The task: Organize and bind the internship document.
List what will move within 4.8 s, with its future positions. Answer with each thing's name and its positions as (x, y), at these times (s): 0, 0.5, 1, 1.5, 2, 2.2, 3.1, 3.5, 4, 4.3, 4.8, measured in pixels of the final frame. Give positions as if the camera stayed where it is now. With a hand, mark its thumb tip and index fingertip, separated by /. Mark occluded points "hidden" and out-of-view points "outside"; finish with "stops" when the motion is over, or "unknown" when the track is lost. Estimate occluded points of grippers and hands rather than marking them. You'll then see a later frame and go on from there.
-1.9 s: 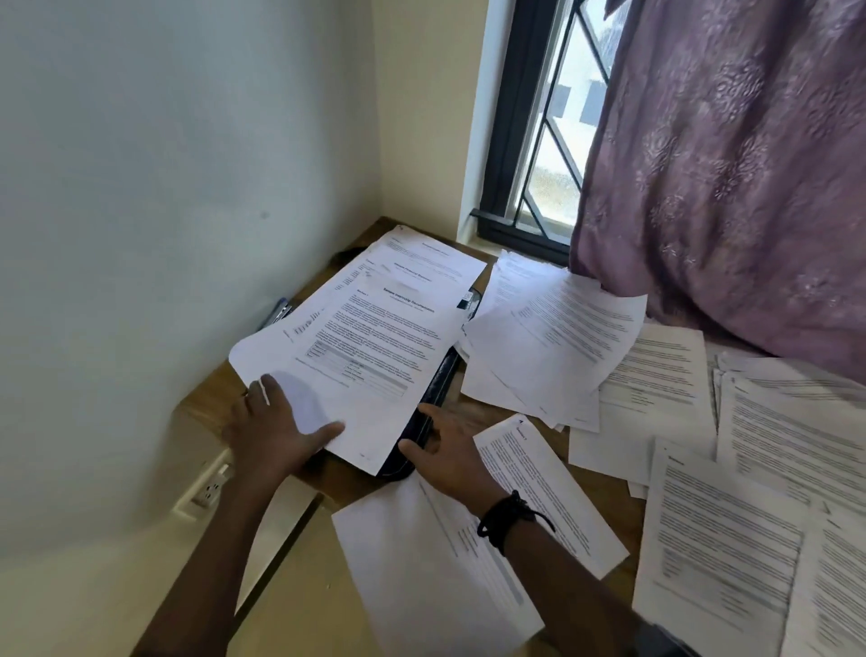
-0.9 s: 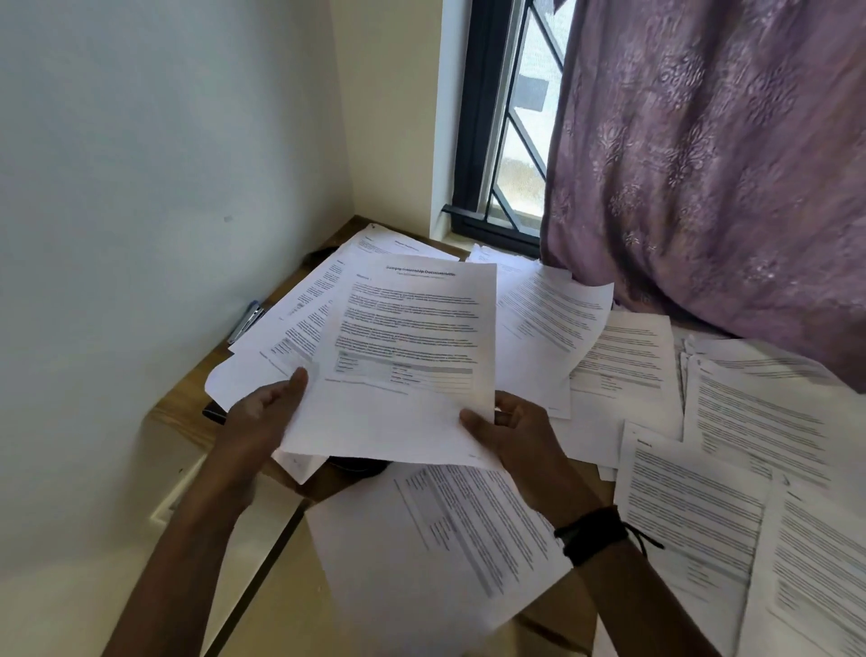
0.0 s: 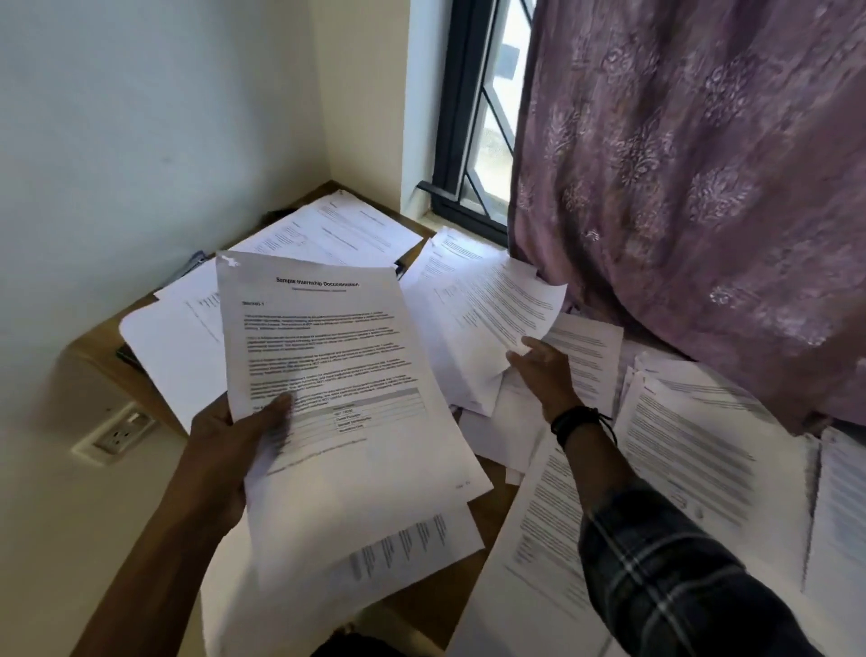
internship document stack with title page: (338, 400) (335, 398) (435, 453) (486, 465) (490, 423) (472, 429) (457, 409) (440, 424) (439, 407) (466, 400) (567, 483)
printed white sheet: (494, 318) (522, 333) (592, 363) (624, 386) hidden hidden hidden hidden hidden hidden hidden
printed white sheet: (568, 373) (568, 373) (568, 373) (568, 373) (568, 373) (568, 373) (568, 373) (551, 378) (597, 333) (693, 299) (708, 505)
left hand: (290, 398)/(287, 376) (293, 399)/(286, 374) (381, 429)/(388, 418) (426, 448)/(432, 424) (447, 435)/(440, 406) (457, 439)/(447, 405) (429, 416)/(417, 384) (411, 426)/(394, 399) (410, 425)/(400, 394) (433, 415)/(421, 379) (518, 460)/(512, 434)
right hand: (508, 356)/(518, 346) (533, 352)/(568, 313) (601, 414)/(568, 371) (586, 494)/(610, 396) (570, 470)/(580, 452) (562, 464)/(570, 454) (589, 406)/(615, 400) (575, 397)/(595, 396) (677, 351)/(680, 351) (743, 345)/(751, 345) (752, 483)/(670, 453)

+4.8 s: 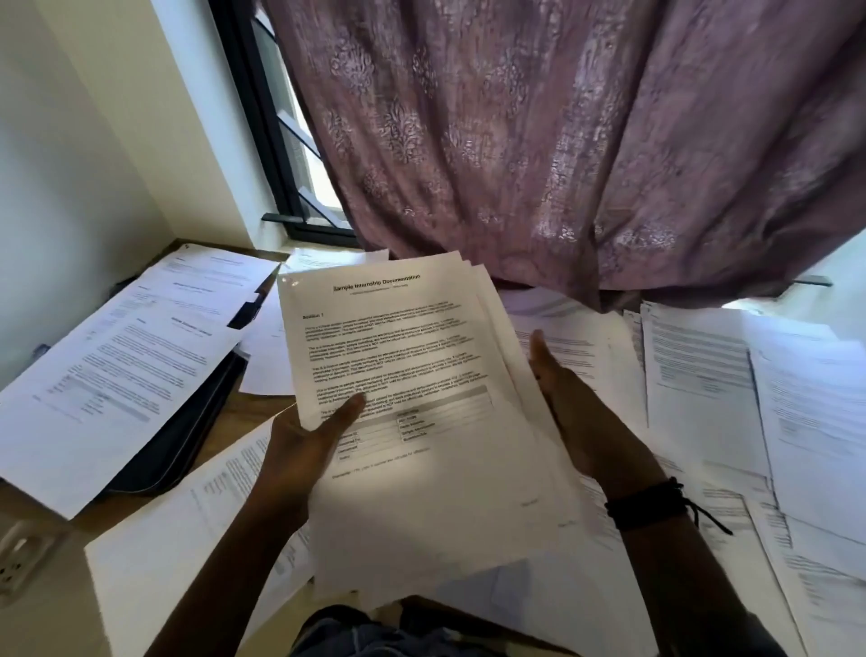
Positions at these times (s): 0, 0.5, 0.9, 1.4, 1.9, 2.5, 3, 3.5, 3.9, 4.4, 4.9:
internship document stack with title page: (406, 404) (453, 364) (454, 369) (419, 388) (396, 415) (392, 375) (471, 387) (526, 348) (541, 377) (524, 420) (550, 445)
printed white sheet: (575, 359) (575, 359) (575, 359) (555, 360) (539, 347) (547, 304) (605, 358) hidden hidden hidden hidden
printed white sheet: (704, 386) (704, 386) (704, 386) (704, 386) (704, 386) (704, 386) (704, 386) (704, 386) (704, 386) (702, 388) (665, 376)
left hand: (362, 401)/(357, 384) (413, 393)/(397, 361) (403, 392)/(402, 370) (378, 400)/(373, 385) (353, 435)/(345, 417) (345, 393)/(340, 373) (408, 379)/(410, 361) (464, 380)/(449, 350) (485, 400)/(486, 373) (483, 412)/(470, 384) (517, 453)/(491, 423)
right hand: (515, 343)/(487, 353) (519, 410)/(529, 370) (520, 418)/(513, 389) (569, 385)/(609, 376) (576, 336)/(573, 325) (613, 278)/(604, 246) (594, 329)/(568, 337) (588, 405)/(592, 377) (604, 452)/(610, 431) (673, 441)/(695, 428) (666, 421)/(686, 404)

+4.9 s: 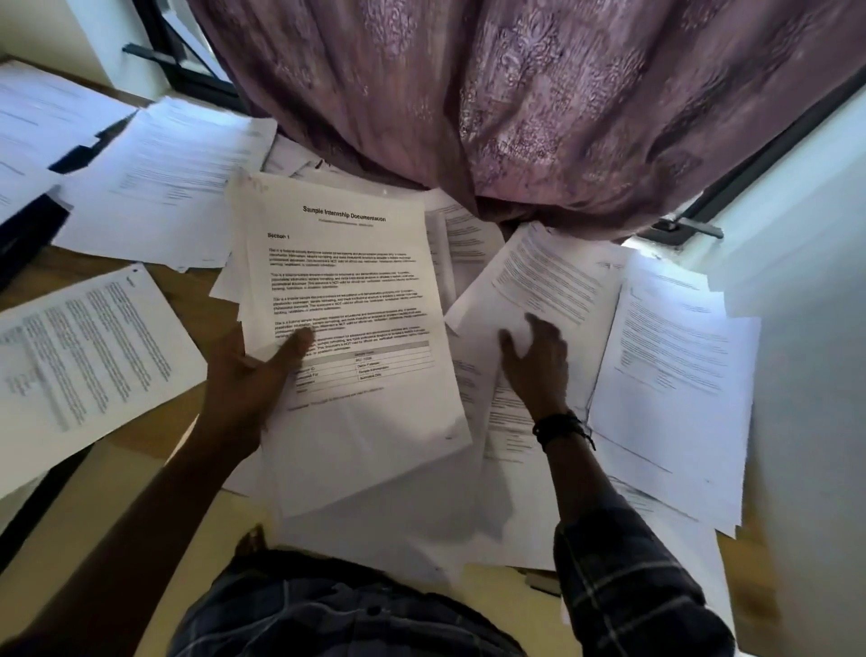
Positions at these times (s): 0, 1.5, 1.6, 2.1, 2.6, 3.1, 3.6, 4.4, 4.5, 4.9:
internship document stack with title page: (352, 332) (382, 358) (388, 353) (445, 318) (452, 316) (449, 349) (456, 347) (416, 347) (411, 357) (375, 324)
printed white sheet: (539, 301) (519, 364) (521, 394) hidden hidden hidden hidden hidden hidden hidden
printed white sheet: (677, 379) (677, 379) (677, 379) (677, 379) (677, 379) (679, 384) (605, 371) (582, 332) (558, 333) hidden
left hand: (306, 332)/(293, 302) (325, 306)/(333, 292) (334, 302)/(340, 283) (396, 307)/(397, 272) (401, 320)/(402, 286) (410, 325)/(408, 290) (421, 330)/(418, 293) (375, 320)/(373, 294) (365, 320)/(363, 297) (334, 302)/(333, 273)
right hand: (510, 336)/(537, 324) (484, 391)/(496, 351) (513, 367)/(493, 354) (483, 397)/(503, 366) (498, 406)/(513, 368) (621, 414)/(657, 412) (629, 404)/(686, 407) (601, 395)/(615, 370) (565, 400)/(576, 368) (464, 356)/(460, 343)

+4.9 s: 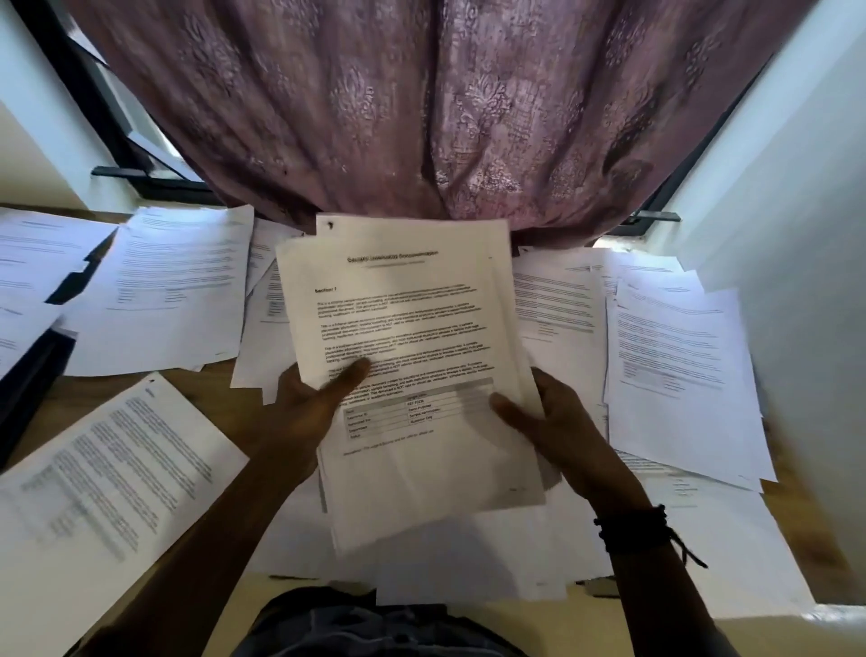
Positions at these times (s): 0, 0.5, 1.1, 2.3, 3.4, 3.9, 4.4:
internship document stack with title page: (409, 379) (368, 369) (308, 380) outside (99, 378) (136, 336) (88, 381)
printed white sheet: (101, 501) (101, 501) (101, 501) (90, 456) (123, 310) hidden hidden
left hand: (366, 368)/(358, 341) (319, 360)/(312, 338) (234, 367)/(238, 337) outside (14, 410)/outside (66, 384)/(43, 357) (31, 410)/(24, 404)
right hand: (499, 389)/(490, 377) (426, 412)/(446, 380) (357, 409)/(367, 365) (166, 448)/(188, 423) (197, 394)/(215, 346) (224, 375)/(240, 338) (268, 462)/(310, 417)

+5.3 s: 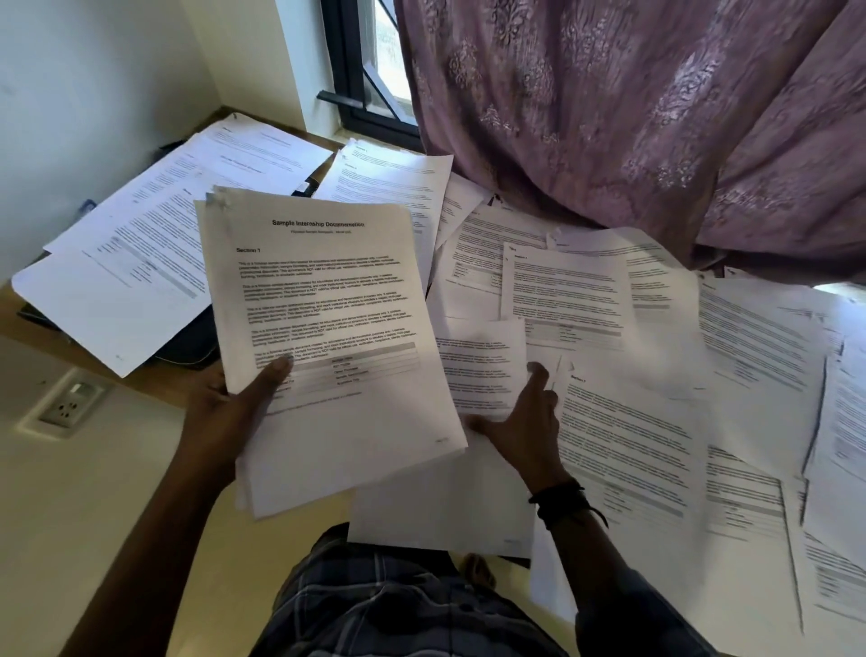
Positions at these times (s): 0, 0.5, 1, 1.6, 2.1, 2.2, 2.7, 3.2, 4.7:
internship document stack with title page: (332, 339) (420, 390) (492, 339) (510, 326) (466, 329) (474, 329) (450, 329) (430, 361) (415, 380)
printed white sheet: (453, 440) (553, 433) hidden hidden hidden hidden hidden hidden hidden
left hand: (289, 365)/(288, 342) (375, 384)/(367, 374) (444, 371)/(443, 342) (453, 324)/(461, 301) (415, 331)/(405, 316) (369, 314)/(374, 296) (321, 311)/(329, 302) (315, 349)/(323, 347) (291, 400)/(270, 367)
right hand: (469, 418)/(525, 363) (527, 382)/(571, 322) (569, 392)/(565, 366) (580, 377)/(600, 344) (542, 405)/(544, 369) (567, 402)/(570, 364) (547, 398)/(573, 366) (518, 445)/(549, 422) (402, 397)/(439, 351)

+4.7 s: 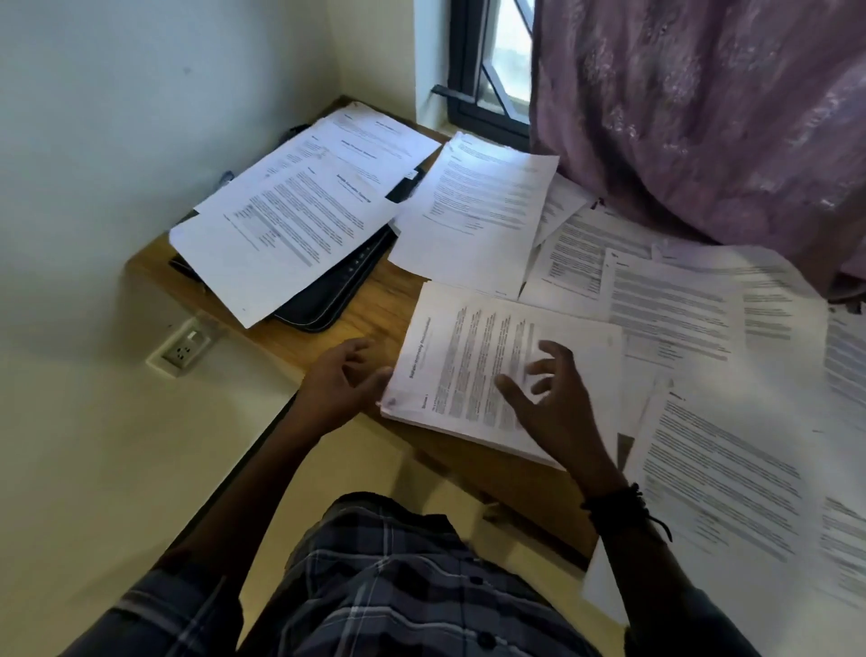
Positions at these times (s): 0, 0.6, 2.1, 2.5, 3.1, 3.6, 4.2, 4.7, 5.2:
internship document stack with title page: (503, 373) (503, 373) (500, 372) (512, 375) (522, 372) (537, 323) (549, 266) (521, 301) (489, 369)
small silver and blue stapler: (223, 180) (194, 180) (353, 308) stops
left hand: (390, 369)/(371, 337) (169, 210)/(178, 199) (372, 350)/(363, 325) (447, 348)/(401, 312) (446, 349)/(411, 326) (441, 320)/(447, 321) (432, 274)/(435, 264) (417, 307)/(417, 298) (429, 373)/(421, 356)
right hand: (497, 382)/(535, 344) (213, 262)/(253, 217) (572, 398)/(629, 392) (578, 386)/(606, 404) (610, 373)/(622, 351) (639, 347)/(646, 324) (649, 322)/(681, 305) (599, 346)/(630, 329) (568, 393)/(606, 369)

